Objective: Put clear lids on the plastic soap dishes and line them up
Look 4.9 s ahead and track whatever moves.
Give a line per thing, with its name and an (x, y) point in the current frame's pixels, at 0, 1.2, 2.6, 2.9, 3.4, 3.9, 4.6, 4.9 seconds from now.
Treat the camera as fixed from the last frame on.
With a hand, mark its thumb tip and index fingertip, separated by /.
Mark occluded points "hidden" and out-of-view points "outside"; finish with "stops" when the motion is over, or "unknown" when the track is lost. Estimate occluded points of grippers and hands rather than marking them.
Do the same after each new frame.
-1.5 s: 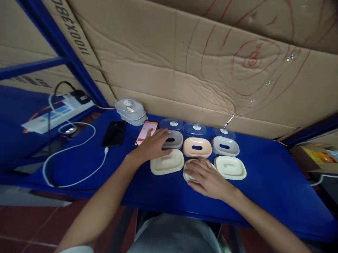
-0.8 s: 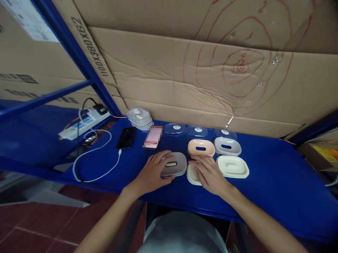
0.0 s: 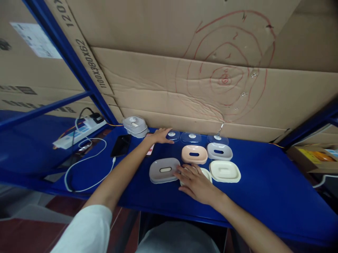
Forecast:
gray slotted soap dish tray: (165, 170) (172, 167) (169, 134) stops
peach slotted soap dish tray: (194, 155) (194, 155) (190, 160) (193, 161) (187, 161) (187, 160) (188, 162) (191, 147)
clear lid with sticker: (171, 136) (171, 164) (169, 132) stops
clear lid with sticker: (192, 138) (192, 138) (192, 138) (192, 138) (192, 138) (197, 141) (188, 159) (191, 145)
left hand: (175, 142)/(173, 127) (172, 174)/(172, 153) (186, 168)/(193, 154) (187, 170)/(192, 153) (181, 172)/(184, 157) (180, 169)/(183, 147) (184, 172)/(187, 146) (186, 165)/(187, 143)
right hand: (180, 188)/(174, 173) (184, 178)/(182, 164) (192, 169)/(188, 165) (193, 171)/(190, 166) (195, 150)/(189, 143) (195, 149)/(193, 137) (187, 171)/(180, 157) (191, 157)/(186, 143)

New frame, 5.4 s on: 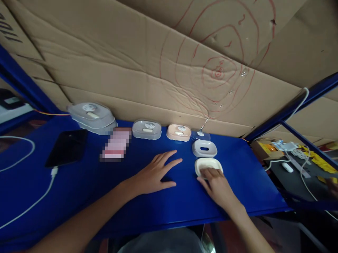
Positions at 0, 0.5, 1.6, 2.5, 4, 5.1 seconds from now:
gray slotted soap dish tray: (147, 131) (147, 131) (147, 131) (147, 131) (147, 131) (173, 168)
light gray slotted soap dish tray: (204, 149) (196, 151) (176, 165) (175, 162) (200, 146) (200, 137)
clear lid with sticker: (147, 127) (147, 127) (147, 127) (147, 127) (147, 127) (174, 165)
clear lid with sticker: (201, 136) (201, 136) (200, 142) (176, 159) (200, 144) (200, 134)
cream soap dish base: (209, 168) (176, 169) hidden hidden hidden hidden
left hand: (173, 182)/(182, 160) (173, 183)/(178, 152) (169, 179)/(174, 161) (174, 178)/(174, 148) (151, 143)/(148, 126) (165, 180)/(175, 152)
right hand: (200, 177)/(200, 173) (195, 159)/(191, 152) (193, 150)/(195, 138) (171, 174)/(167, 160) (202, 152)/(198, 143) (177, 181)/(173, 159)

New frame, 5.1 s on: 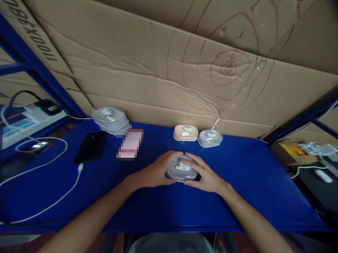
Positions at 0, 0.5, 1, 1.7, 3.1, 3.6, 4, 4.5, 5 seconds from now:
gray slotted soap dish tray: (182, 169) (178, 174) (180, 164) (190, 164) (187, 169) (186, 165) (188, 167) (186, 168) (162, 139)
clear lid with sticker: (183, 167) (192, 152) (195, 149) (195, 149) (195, 149) (195, 149) (195, 149) (195, 149) (192, 150)
cream soap dish base: hidden hidden hidden (162, 166) (173, 166) (175, 157) (176, 160) hidden hidden
left hand: (173, 182)/(183, 153) (169, 190)/(180, 153) (178, 180)/(179, 146) (155, 180)/(168, 152) (182, 184)/(179, 144) (179, 165)/(183, 150) (180, 165)/(189, 155) (175, 156)/(192, 159) (149, 134)/(155, 133)
right hand: (185, 184)/(182, 161) (194, 162)/(196, 148) (183, 180)/(179, 169) (195, 170)/(193, 168) (185, 185)/(184, 163) (184, 181)/(181, 165) (184, 183)/(186, 162) (184, 181)/(182, 167) (190, 164)/(192, 147)

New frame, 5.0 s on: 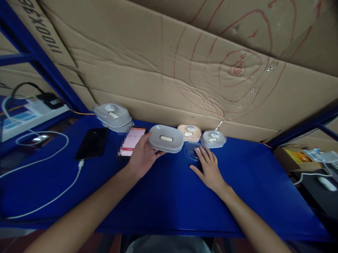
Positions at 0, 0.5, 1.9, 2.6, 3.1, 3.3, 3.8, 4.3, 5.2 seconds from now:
gray slotted soap dish tray: (166, 138) (180, 155) (163, 133) stops
peach slotted soap dish tray: (190, 133) (190, 133) (187, 135) (186, 169) (185, 173) (186, 170) (191, 160) (193, 154) (194, 152)
clear lid with sticker: (195, 151) (205, 150) (164, 130) stops
clear lid with sticker: (190, 130) (190, 130) (188, 132) (186, 167) (189, 144) (191, 140) stops
cream soap dish base: hidden hidden hidden hidden hidden hidden (186, 179) (186, 181) (166, 142)
left hand: (153, 133)/(159, 132) (172, 146)/(177, 144) (158, 130)/(154, 125) (164, 136)/(158, 124) (180, 188)/(188, 167) (182, 184)/(188, 158) (181, 185)/(181, 146) (175, 200)/(180, 169) (160, 139)/(162, 133)
right hand: (192, 165)/(195, 148) (202, 158)/(205, 144) (187, 144)/(187, 129) (192, 174)/(187, 156) (191, 153)/(188, 143) (192, 174)/(186, 164) (197, 173)/(191, 164) (196, 165)/(192, 156) (197, 163)/(193, 156)

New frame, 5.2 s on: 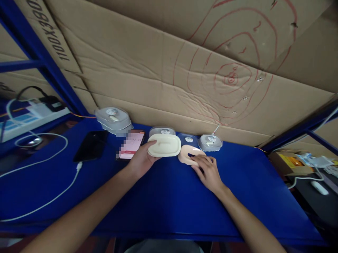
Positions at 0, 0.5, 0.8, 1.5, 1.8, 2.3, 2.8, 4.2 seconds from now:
peach slotted soap dish tray: (191, 155) (184, 161) (173, 154) (175, 154) (182, 165) (181, 162) (184, 144) (184, 144)
light gray slotted soap dish tray: (211, 143) (211, 143) (211, 143) (211, 143) (211, 143) (211, 143) (211, 143) (182, 169)
clear lid with sticker: (187, 140) (187, 140) (187, 140) (195, 154) (182, 162) (181, 160) (185, 141) (185, 141)
clear lid with sticker: (211, 141) (211, 141) (211, 141) (211, 141) (211, 141) (211, 141) (211, 141) (207, 156)
cream soap dish base: (164, 145) (169, 167) hidden hidden hidden hidden hidden hidden
left hand: (158, 142)/(160, 137) (173, 150)/(187, 155) (165, 147)/(171, 145) (164, 142)/(175, 146) (172, 151)/(183, 153) (171, 151)/(182, 151) (170, 150)/(174, 143) (174, 156)/(181, 159)
right hand: (193, 167)/(190, 159) (187, 176)/(181, 166) (188, 165)/(185, 151) (194, 164)/(197, 147) (183, 179)/(185, 158) (182, 176)/(185, 156) (195, 149)/(197, 132) (205, 167)/(206, 149)

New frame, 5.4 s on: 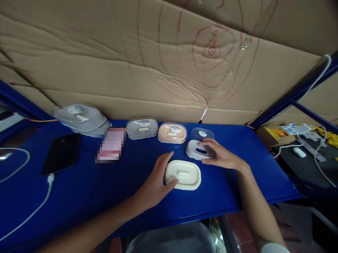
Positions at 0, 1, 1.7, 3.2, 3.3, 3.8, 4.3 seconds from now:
light gray slotted soap dish tray: (201, 150) (198, 150) (180, 152) (168, 159) (170, 158) (169, 156) (167, 154)
cream soap dish base: (183, 175) (174, 168) (168, 164) hidden hidden hidden hidden
left hand: (176, 178)/(173, 153) (173, 166)/(177, 157) (164, 151)/(174, 150) (164, 151)/(170, 149) (164, 151)/(170, 149) (160, 146)/(168, 145) (155, 144)/(165, 145)
right hand: (203, 162)/(198, 146) (180, 187)/(176, 154) (188, 162)/(182, 151) (199, 144)/(202, 130) (201, 143)/(203, 131) (191, 156)/(190, 134) (184, 162)/(178, 146)

